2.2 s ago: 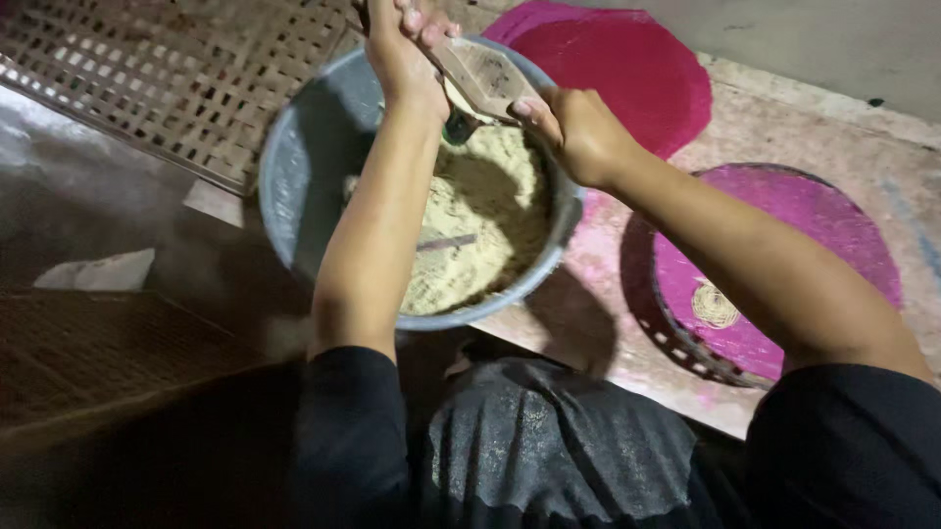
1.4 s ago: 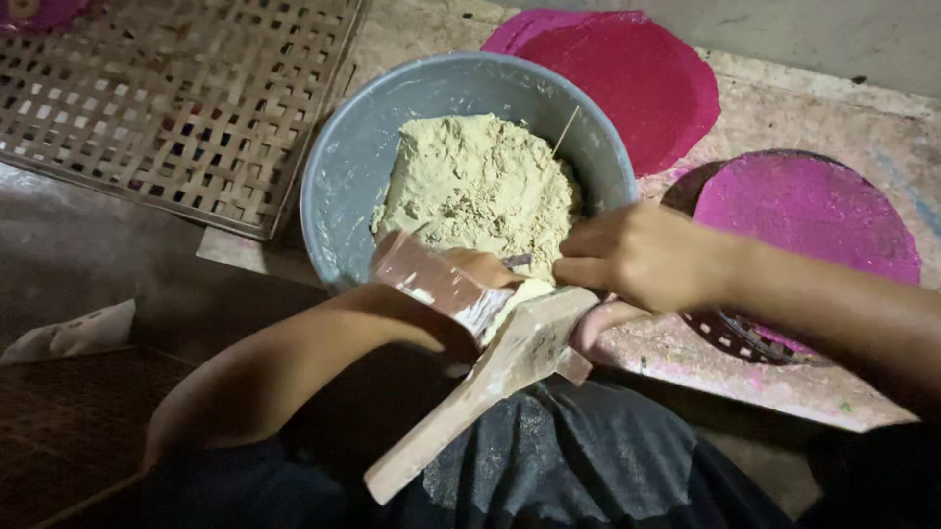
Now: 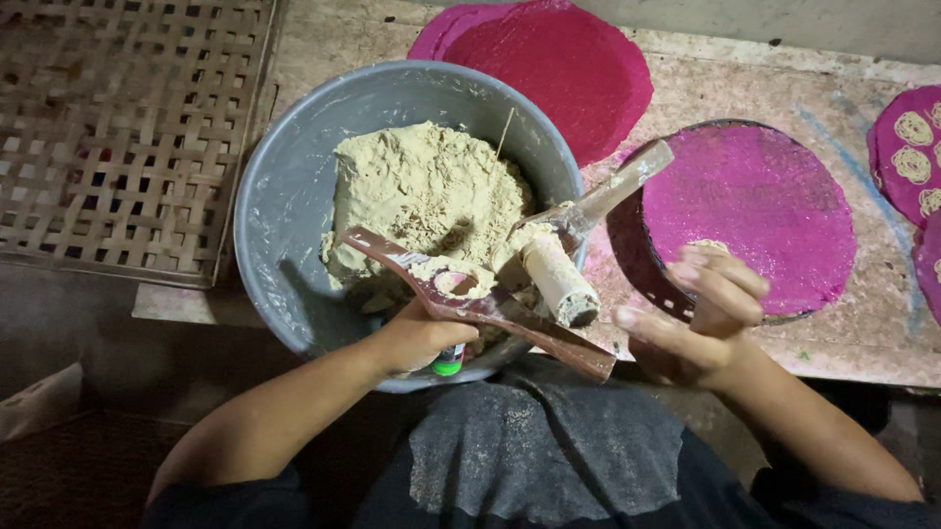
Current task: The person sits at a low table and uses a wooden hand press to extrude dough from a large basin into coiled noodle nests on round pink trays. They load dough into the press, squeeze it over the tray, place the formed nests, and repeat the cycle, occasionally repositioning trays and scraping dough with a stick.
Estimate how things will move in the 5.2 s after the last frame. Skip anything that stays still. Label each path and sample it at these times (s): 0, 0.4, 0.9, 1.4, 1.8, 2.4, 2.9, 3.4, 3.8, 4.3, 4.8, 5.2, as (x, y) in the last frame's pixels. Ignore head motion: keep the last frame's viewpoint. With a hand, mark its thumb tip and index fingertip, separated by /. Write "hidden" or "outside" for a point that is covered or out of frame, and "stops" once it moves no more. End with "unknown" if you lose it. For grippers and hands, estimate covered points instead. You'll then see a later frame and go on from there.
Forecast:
wooden press base with barrel: (462, 294) (450, 290) (459, 335) (464, 333) (360, 300) (340, 292) (338, 294) (358, 283) (419, 253) (398, 213) (398, 211) (418, 250)
wooden press plunger: (556, 235) (543, 227) (538, 250) (534, 241) (365, 205) (330, 206) (328, 208) (357, 205) (462, 185) (415, 123) (398, 109) (461, 167)
thin dough spatula: hidden hidden hidden hidden hidden (434, 268) (479, 277) (539, 289) (469, 255) (468, 230) (468, 226) (482, 224)
left hand: (471, 335)/(487, 309) (464, 330)/(471, 305) (482, 293)/(468, 237) (475, 279)/(475, 230) (382, 267)/(347, 234) (375, 275)/(349, 258) (376, 274)/(354, 263) (393, 275)/(363, 257) (436, 280)/(432, 257) (414, 226)/(368, 163) (419, 204)/(342, 125) (437, 241)/(387, 166)
right hand: (625, 322)/(625, 318) (609, 303)/(577, 306) (688, 277)/(764, 239) (554, 303)/(529, 273) (488, 282)/(479, 271) (462, 276)/(463, 255) (513, 297)/(517, 291) (571, 296)/(537, 281) (506, 260)/(485, 239) (501, 278)/(472, 231) (486, 267)/(474, 230) (535, 245)/(502, 233)

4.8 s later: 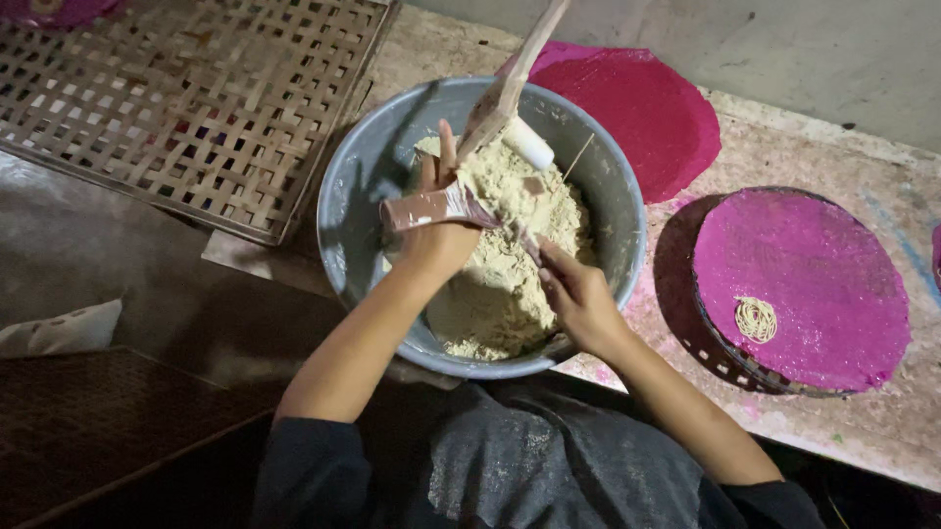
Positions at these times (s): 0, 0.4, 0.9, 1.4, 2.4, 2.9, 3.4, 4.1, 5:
wooden press base with barrel: (473, 206) (483, 246) (476, 247) (473, 237) (456, 201) (451, 186) (471, 252) (433, 215) (397, 226)
wooden press plunger: (497, 115) (541, 177) (534, 191) (541, 187) (496, 115) (477, 103) (539, 204) (472, 136) (501, 153)
thin dough spatula: (526, 240) (540, 238) (518, 254) (536, 238) (508, 220) (507, 248) (531, 271) (503, 213) (548, 150)
left hand: (492, 205)/(446, 118) (499, 243)/(476, 161) (473, 268)/(472, 183) (491, 269)/(484, 207) (483, 210)/(469, 157) (466, 194)/(410, 114) (489, 258)/(490, 201) (460, 224)/(440, 164) (413, 262)/(429, 237)
right hand: (541, 276)/(537, 240) (595, 262)/(563, 247) (555, 263)/(544, 247) (609, 250)/(590, 238) (542, 277)/(523, 224) (535, 281)/(525, 256) (577, 276)/(552, 257) (543, 251)/(524, 210) (605, 183)/(583, 141)

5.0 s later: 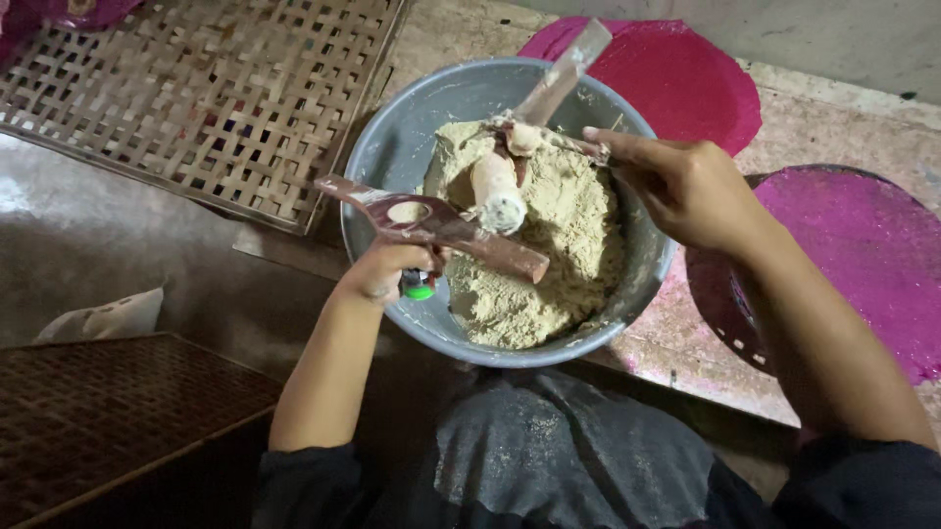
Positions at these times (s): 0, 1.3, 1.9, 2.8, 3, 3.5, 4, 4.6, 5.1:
wooden press base with barrel: (412, 223) (365, 202) (630, 294) (817, 276) (810, 276) (834, 319) (778, 269) (794, 266) (774, 253)
wooden press plunger: (518, 144) (376, 90) (766, 335) (939, 300) (918, 295) (931, 302) (839, 258) (852, 256) (833, 245)
thin dough spatula: (566, 143) (446, 292) stops
round basket tray with pink liner: (853, 267) (853, 267) (853, 267) (789, 274) (795, 276) (823, 270) stops
left hand: (428, 260)/(444, 234) (408, 218)/(406, 204) (682, 309)/(663, 267) (684, 219)/(662, 200) (681, 252)/(660, 222) (788, 211)/(864, 156) (698, 169)/(731, 162) (701, 167)/(736, 161) (697, 174)/(735, 190)
right hand: (629, 176)/(606, 131) (481, 256)/(465, 215) (786, 356)/(791, 318) outside/(925, 345) outside/(883, 345) outside/(876, 378) (893, 309)/(854, 347) (908, 294)/(862, 342) (909, 278)/(859, 311)

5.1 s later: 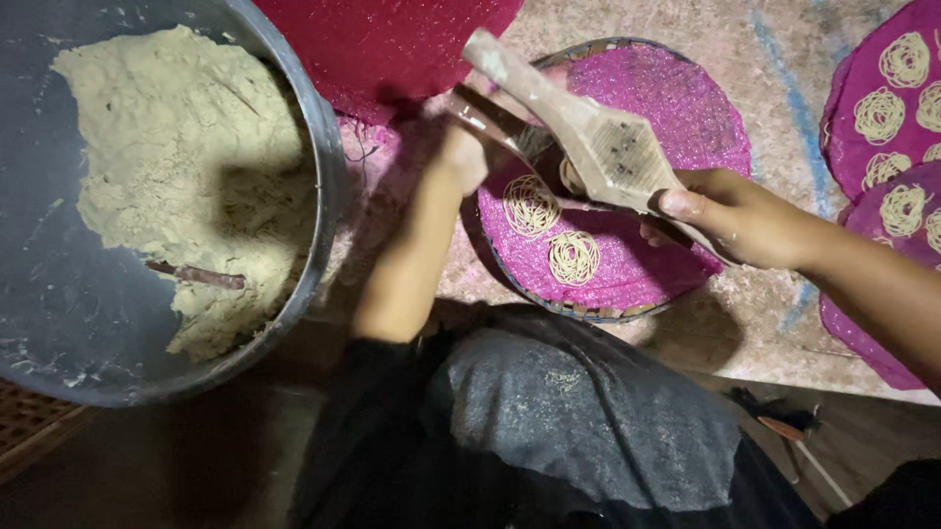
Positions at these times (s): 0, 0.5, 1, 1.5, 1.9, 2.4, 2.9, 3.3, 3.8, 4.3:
wooden press base with barrel: (556, 169) (578, 159) (585, 132) (576, 87) (587, 77) (579, 65) (624, 125) (609, 64) (621, 67) (647, 39)
wooden press plunger: (615, 153) (649, 145) (652, 104) (633, 67) (644, 56) (632, 55) (690, 98) (667, 49) (672, 56) (706, 32)
left hand: (476, 67)/(529, 81) (497, 187)/(500, 125) (458, 2)/outside outside outside (532, 36)/(567, 50) outside outside outside outside/(644, 5)
right hand: (668, 198)/(645, 223) (696, 191)/(671, 223) (707, 146)/(681, 193) (672, 105)/(675, 133) (686, 93)/(686, 128) (683, 86)/(667, 122) (734, 130)/(679, 178) (710, 84)/(689, 131) (709, 90)/(703, 145) (745, 69)/(734, 120)

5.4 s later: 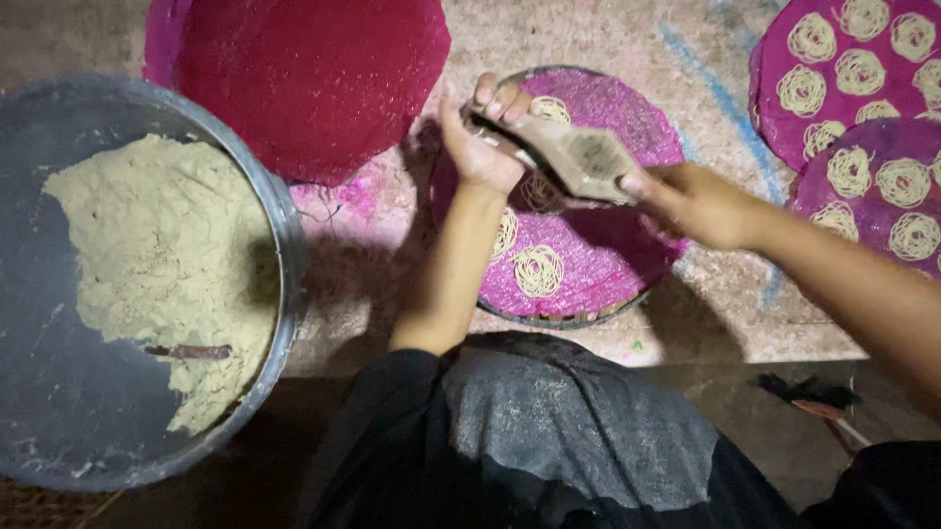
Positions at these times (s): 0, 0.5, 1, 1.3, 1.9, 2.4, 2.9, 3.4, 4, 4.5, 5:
wooden press base with barrel: (544, 173) (555, 164) (557, 126) (601, 140) (586, 242) (596, 241) (613, 221) (637, 195) (302, 432) (114, 383) (2, 388)
wooden press plunger: (588, 159) (596, 144) (603, 119) (641, 135) (628, 239) (636, 235) (664, 225) (679, 191) (341, 479) (155, 285) outside
thin dough spatula: (188, 351) (188, 351) (188, 351) (188, 351) (188, 351) (188, 351) (188, 351) (188, 351) (188, 351) (171, 342) (155, 334)
left hand: (444, 82)/(479, 105) (452, 69)/(489, 90) (521, 104)/(565, 132) (517, 143)/(521, 119) (502, 148)/(534, 179) (508, 158)/(537, 183) (574, 176)/(618, 213) (586, 240)/(580, 193) (329, 451)/(364, 417) (106, 407)/(145, 396) (50, 364)/(18, 355)
right hand: (627, 179)/(633, 201) (637, 169)/(653, 183) (645, 152)/(651, 167) (683, 166)/(682, 196) (668, 265)/(678, 285) (681, 256)/(678, 262) (709, 250)/(722, 276) (701, 252)/(710, 226) (380, 473)/(404, 428) (187, 214)/(143, 220) (221, 326)/(231, 309)

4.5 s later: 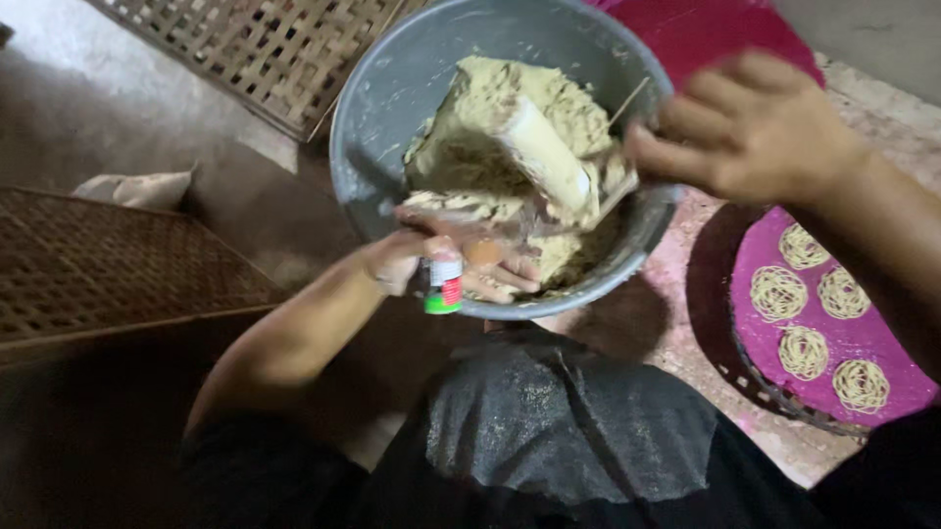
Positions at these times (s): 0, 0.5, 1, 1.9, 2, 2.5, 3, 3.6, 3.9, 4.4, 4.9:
wooden press base with barrel: (463, 235) (366, 189) (369, 195) (358, 171) (367, 166) (462, 173) (446, 173) (393, 137) (426, 129) (481, 176) (429, 178)
wooden press plunger: (581, 184) (392, 96) (397, 107) (378, 80) (387, 79) (530, 82) (533, 92) (409, 14) (426, 2) (544, 82) (508, 87)
thin dough spatula: (462, 234) (439, 219) (462, 224) (525, 236) (551, 220) (512, 160) (476, 162) (477, 202) (506, 164) (525, 163) (504, 164)
left hand: (450, 249)/(469, 259) (406, 193)/(398, 173) (409, 197)/(395, 173) (397, 174)/(373, 142) (405, 171)/(368, 127) (489, 182)/(478, 138) (462, 201)/(462, 151) (432, 129)/(405, 81) (456, 146)/(427, 99) (485, 188)/(466, 106) (452, 206)/(448, 172)
right hand: (666, 149)/(646, 135) (476, 245)/(488, 237) (493, 237)/(487, 223) (575, 248)/(542, 229) (609, 235)/(577, 218) (575, 172)/(562, 168) (542, 181)/(507, 151) (518, 220)/(489, 178) (535, 189)/(521, 149) (555, 177)/(550, 170) (622, 144)/(567, 128)

